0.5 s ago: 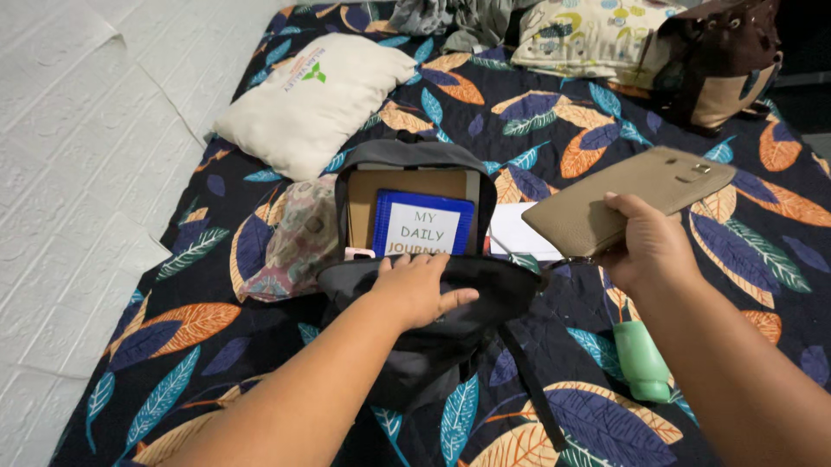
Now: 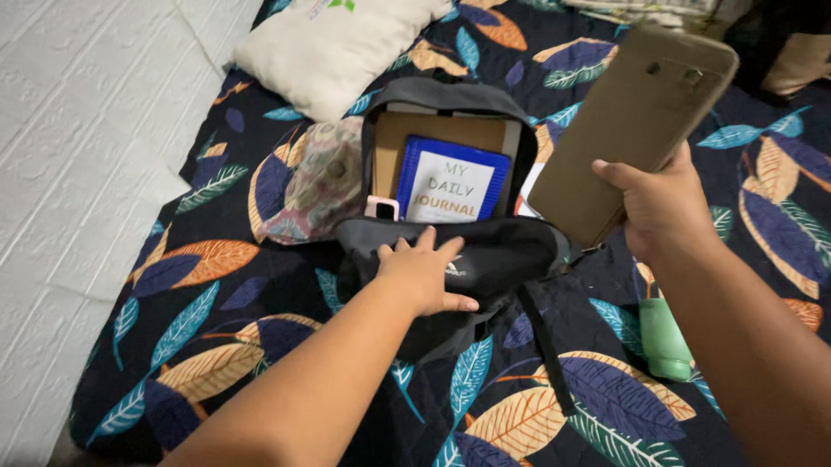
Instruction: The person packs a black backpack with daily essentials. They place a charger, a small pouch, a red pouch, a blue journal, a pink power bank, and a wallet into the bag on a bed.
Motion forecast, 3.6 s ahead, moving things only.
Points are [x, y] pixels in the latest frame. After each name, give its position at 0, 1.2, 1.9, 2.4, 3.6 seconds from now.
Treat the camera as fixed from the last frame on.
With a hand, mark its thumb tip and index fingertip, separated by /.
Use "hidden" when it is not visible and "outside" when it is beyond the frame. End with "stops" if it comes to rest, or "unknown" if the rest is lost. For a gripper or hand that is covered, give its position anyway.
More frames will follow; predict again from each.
gold tablet: [630, 134] [438, 213] [425, 232] [434, 232] [433, 227]
black backpack: [448, 227] [455, 211] stops
pen with red end: hidden hidden [532, 214] [532, 214] [554, 213]
left hand: [472, 314]/[461, 244] [434, 313]/[463, 281] stops
right hand: [600, 167]/[636, 117] [466, 226]/[448, 192] [458, 240]/[444, 220] [467, 239]/[462, 210] [476, 245]/[474, 236]

